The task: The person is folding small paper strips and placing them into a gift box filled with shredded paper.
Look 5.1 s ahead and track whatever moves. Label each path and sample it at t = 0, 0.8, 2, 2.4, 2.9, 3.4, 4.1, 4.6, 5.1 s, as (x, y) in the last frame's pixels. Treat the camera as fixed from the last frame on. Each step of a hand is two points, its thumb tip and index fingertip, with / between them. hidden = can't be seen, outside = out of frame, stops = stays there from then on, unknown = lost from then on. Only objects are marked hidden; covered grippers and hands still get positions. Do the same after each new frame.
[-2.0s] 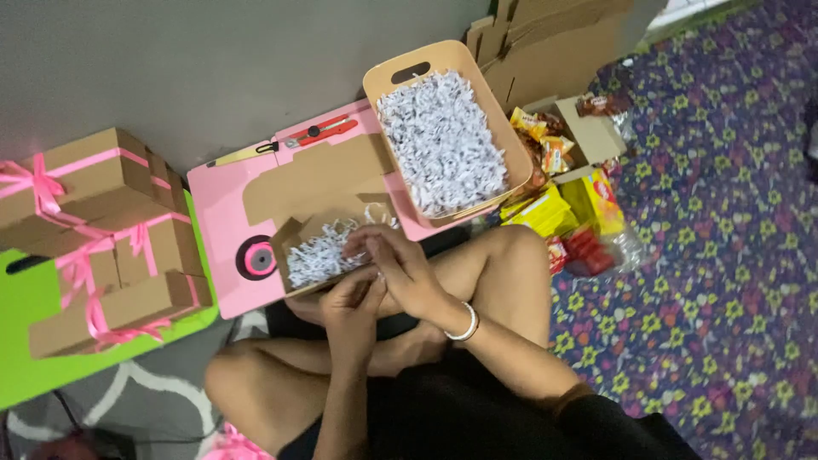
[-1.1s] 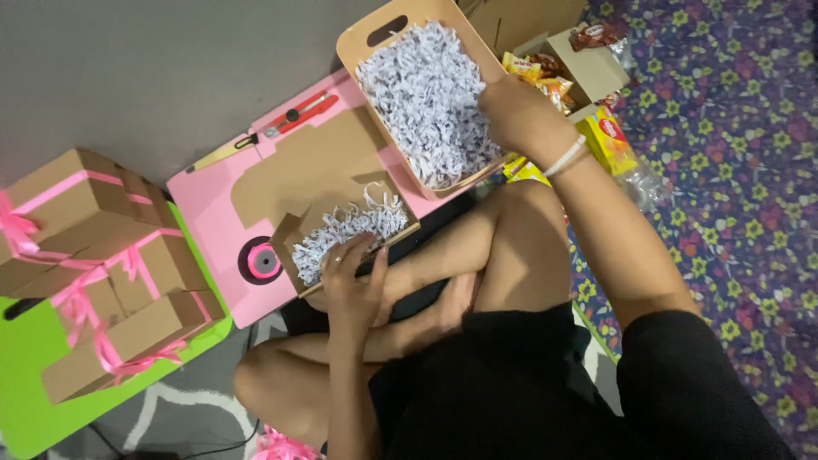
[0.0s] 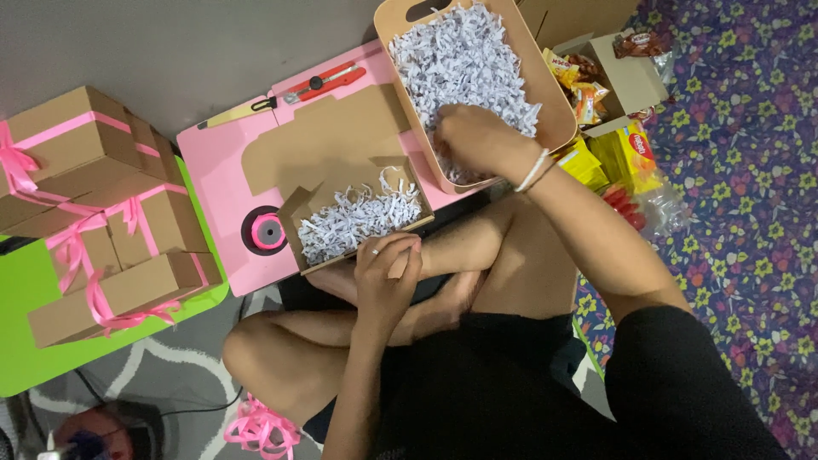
long white paper strip: hidden (500, 115) (561, 87) (533, 85) (515, 114) (480, 101) (467, 95) (406, 207) (380, 243)
left hand: (416, 244)/(419, 238) (484, 124)/(468, 68) (520, 161)/(481, 57) (521, 119)/(503, 48) (470, 100)/(477, 98) (477, 74)/(479, 60) (452, 106)/(454, 98) (385, 223)/(383, 215) (334, 263)/(327, 262)
right hand: (457, 152)/(445, 149) (501, 103)/(494, 101) (575, 64)/(572, 55) (540, 76)/(529, 69) (527, 98)/(518, 93) (482, 125)/(505, 70) (497, 118)/(487, 82) (426, 205)/(422, 193) (425, 230)/(422, 217)

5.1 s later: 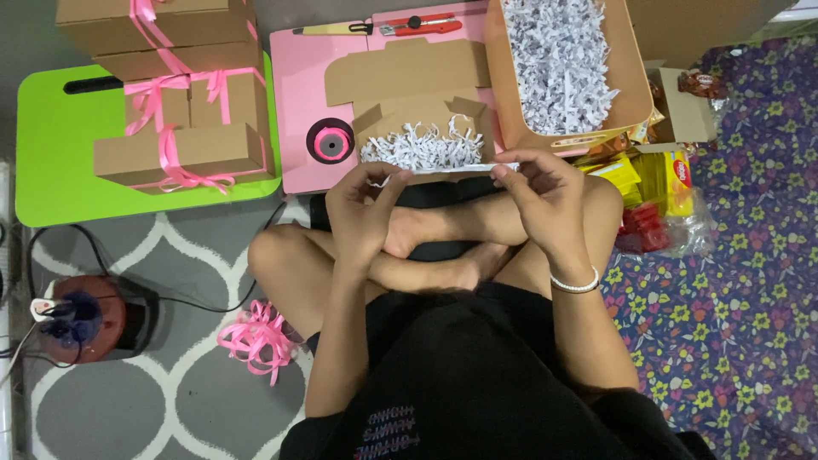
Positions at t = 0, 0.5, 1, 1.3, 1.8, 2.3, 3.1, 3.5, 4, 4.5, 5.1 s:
long white paper strip: (454, 169) (449, 177) (451, 172) (443, 162) (433, 156) (428, 190) (432, 167) (430, 187) stops
left hand: (406, 176)/(401, 173) (379, 186)/(376, 167) (396, 213)/(391, 212) (430, 166)/(423, 146) (431, 163)/(429, 154) (423, 166)/(428, 164) (427, 174)/(427, 171) stops
right hand: (496, 169)/(497, 155) (528, 168)/(533, 157) (499, 137)/(500, 130) (448, 158)/(453, 126) (434, 154)/(438, 137) (428, 154)/(450, 159) (437, 171)/(463, 167) (433, 172)/(460, 154) (432, 167)/(462, 154) (438, 169)/(473, 172) (438, 168)/(474, 170)

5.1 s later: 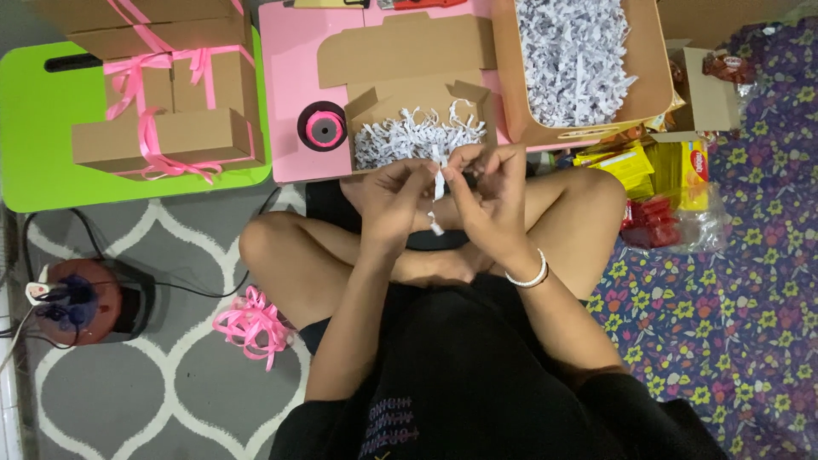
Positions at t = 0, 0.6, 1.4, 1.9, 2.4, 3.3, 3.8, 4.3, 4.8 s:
long white paper strip: (438, 187) (442, 186) (444, 172) (445, 184) (444, 169) (446, 170) (421, 179) (419, 173) (422, 157)
left hand: (428, 169)/(438, 171) (429, 173)/(440, 175) (430, 173)/(442, 174) (437, 173)/(445, 176) (443, 183)/(445, 182) (441, 190)/(445, 189) (421, 191)/(425, 196) (424, 190)/(424, 190) (425, 171)/(427, 171)
right hand: (445, 169)/(484, 175) (448, 171)/(487, 167) (454, 168)/(497, 154) (449, 174)/(488, 176) (452, 175)/(488, 162) (450, 184)/(485, 167) (481, 173)/(469, 185) (449, 135)/(445, 123) (437, 128)/(429, 113)

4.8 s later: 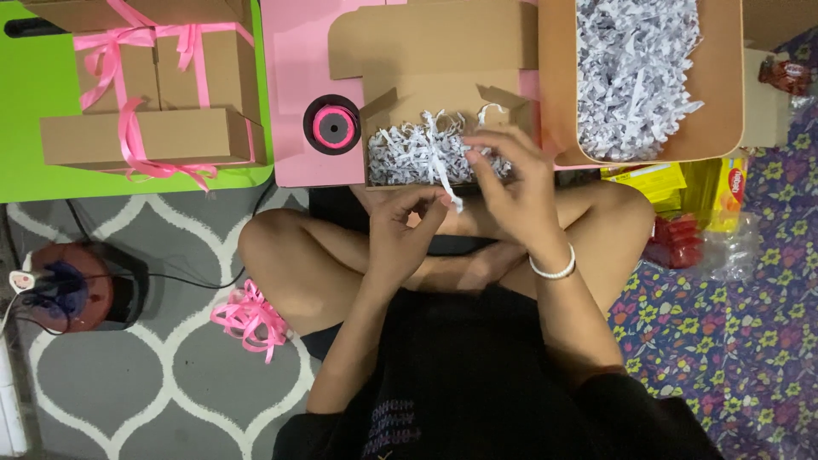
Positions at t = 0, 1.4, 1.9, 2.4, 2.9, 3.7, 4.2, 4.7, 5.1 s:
long white paper strip: (446, 183) (451, 210) (450, 209) (452, 204) (444, 215) (476, 250) (456, 228) (446, 212) (451, 190)
left hand: (448, 199)/(450, 200) (450, 220)/(448, 213) (447, 213)/(448, 216) (446, 207)/(447, 201) (433, 206)/(434, 210) (465, 236)/(462, 210) (459, 210)/(462, 209) (442, 191)/(440, 169) (431, 176)/(420, 152)
right hand: (467, 154)/(460, 138) (460, 222)/(460, 226) (464, 228)/(460, 225) (459, 203)/(456, 208) (464, 213)/(458, 217) (480, 197)/(475, 183) (464, 194)/(452, 197) (476, 133)/(477, 101) (493, 182)/(478, 192)

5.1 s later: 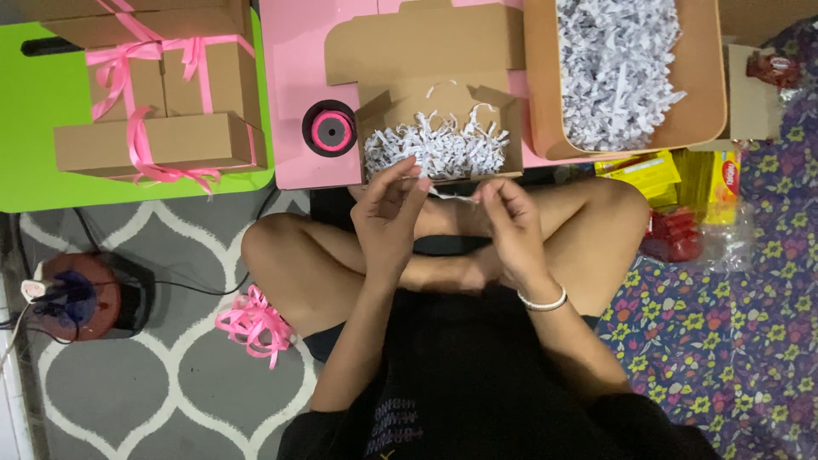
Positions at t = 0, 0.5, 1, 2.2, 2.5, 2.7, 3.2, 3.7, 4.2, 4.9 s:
short white paper strip: hidden hidden hidden hidden hidden hidden hidden (637, 49) (492, 152) (457, 207)
left hand: (427, 182)/(416, 159) (480, 215)/(470, 180) (469, 192)/(463, 163) (457, 153)/(459, 147) (474, 159)/(475, 150) (481, 174)/(479, 156) (491, 172)/(489, 162) (479, 162)/(477, 142) (497, 164)/(501, 146) (453, 197)/(454, 193)
right hand: (488, 186)/(474, 197) (504, 171)/(496, 149) (495, 119)/(466, 82) (628, 69)/(625, 59) (609, 85)/(615, 92) (635, 66)/(630, 66) (667, 50)/(667, 37) (634, 55)/(632, 48) (495, 157)/(493, 145) (463, 200)/(464, 183)

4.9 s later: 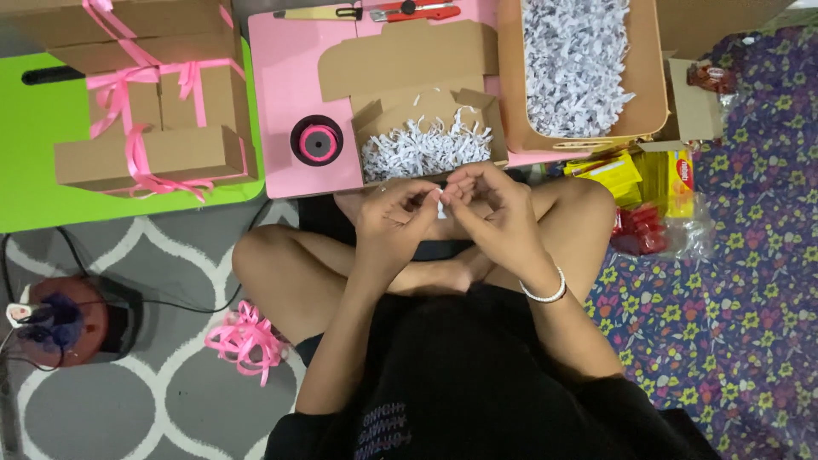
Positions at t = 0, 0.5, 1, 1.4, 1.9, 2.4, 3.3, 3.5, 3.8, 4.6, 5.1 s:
left hand: (437, 196)/(438, 191) (433, 192)/(435, 196) (421, 198)/(426, 201) (425, 201)/(432, 205) (425, 209)/(431, 207) (423, 210)/(426, 206) (424, 214)/(430, 215) (424, 216)/(429, 214) stops
right hand: (447, 198)/(446, 182) (441, 194)/(458, 191) (438, 199)/(464, 197) (438, 207)/(473, 211) (438, 206)/(472, 201) (435, 206)/(468, 192) (432, 213)/(468, 215) (431, 213)/(463, 217) (432, 214)/(463, 213) (433, 215)/(466, 211) (437, 212)/(471, 197)

